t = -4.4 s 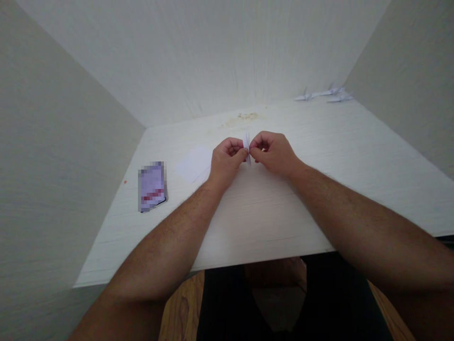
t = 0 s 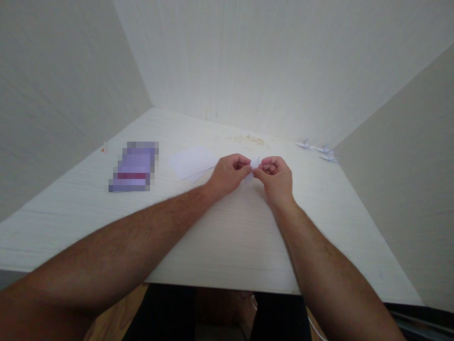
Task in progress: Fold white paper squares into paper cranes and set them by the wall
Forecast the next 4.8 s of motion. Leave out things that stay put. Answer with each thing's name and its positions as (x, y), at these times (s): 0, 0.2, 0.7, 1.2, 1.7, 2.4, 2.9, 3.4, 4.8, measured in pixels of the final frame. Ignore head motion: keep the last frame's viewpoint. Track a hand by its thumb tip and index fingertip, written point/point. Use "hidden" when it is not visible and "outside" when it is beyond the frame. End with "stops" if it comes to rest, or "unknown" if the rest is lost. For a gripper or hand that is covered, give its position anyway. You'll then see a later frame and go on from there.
left hand: (253, 168)/(250, 166) (253, 168)/(249, 169) (252, 169)/(248, 172) (255, 169)/(250, 175) (253, 171)/(249, 175) (253, 173)/(250, 177) (253, 174)/(250, 178) (259, 175)/(253, 179) (255, 166)/(246, 167)
right hand: (253, 169)/(264, 163) (252, 168)/(261, 166) (254, 166)/(255, 168) (255, 164)/(258, 168) (258, 163)/(260, 166) (258, 164)/(262, 166) (258, 164)/(262, 166) (259, 166)/(262, 170) (255, 168)/(257, 171)

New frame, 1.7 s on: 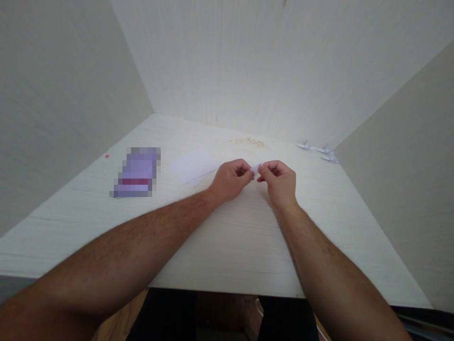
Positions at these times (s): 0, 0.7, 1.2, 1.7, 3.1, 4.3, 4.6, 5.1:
right hand: (259, 165)/(261, 168) (259, 166)/(262, 168) (259, 167)/(262, 168) (259, 169)/(263, 172) (256, 170)/(258, 173) stops

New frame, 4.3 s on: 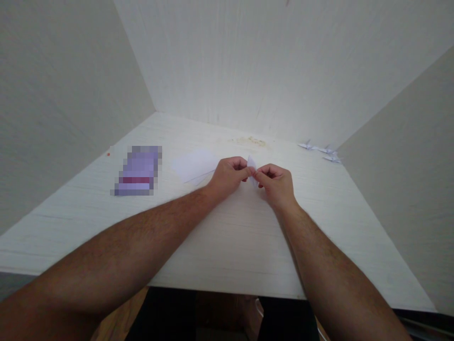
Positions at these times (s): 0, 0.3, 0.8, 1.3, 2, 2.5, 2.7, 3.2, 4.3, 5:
partly folded white paper crane: (253, 168) (256, 168) (255, 168) (257, 178) (263, 171) (254, 164) (255, 164) (254, 167) (253, 170) (253, 173)
left hand: (255, 170)/(247, 175) (258, 172)/(251, 174) (255, 173)/(250, 175) (259, 180)/(252, 183) (261, 179)/(254, 184) (255, 173)/(253, 167) (255, 175)/(250, 161) (255, 175)/(249, 162) (251, 175)/(249, 169) (249, 177)/(248, 171)
right hand: (252, 171)/(256, 178) (256, 170)/(258, 175) (255, 172)/(257, 176) (254, 173)/(259, 177) (257, 169)/(262, 179) (260, 165)/(264, 165) (256, 168)/(261, 168) (254, 171)/(260, 171) (255, 174)/(255, 172) (256, 178)/(256, 175)

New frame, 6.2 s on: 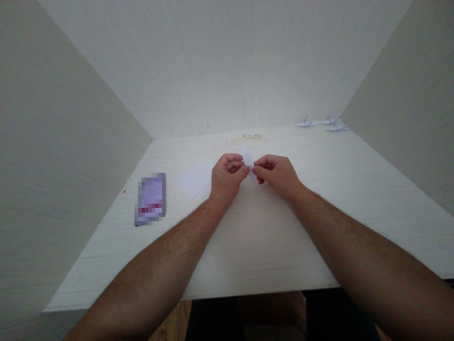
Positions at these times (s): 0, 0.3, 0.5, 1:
left hand: (250, 167)/(240, 161) (254, 172)/(247, 165) (254, 173)/(249, 170) (254, 171)/(248, 174)

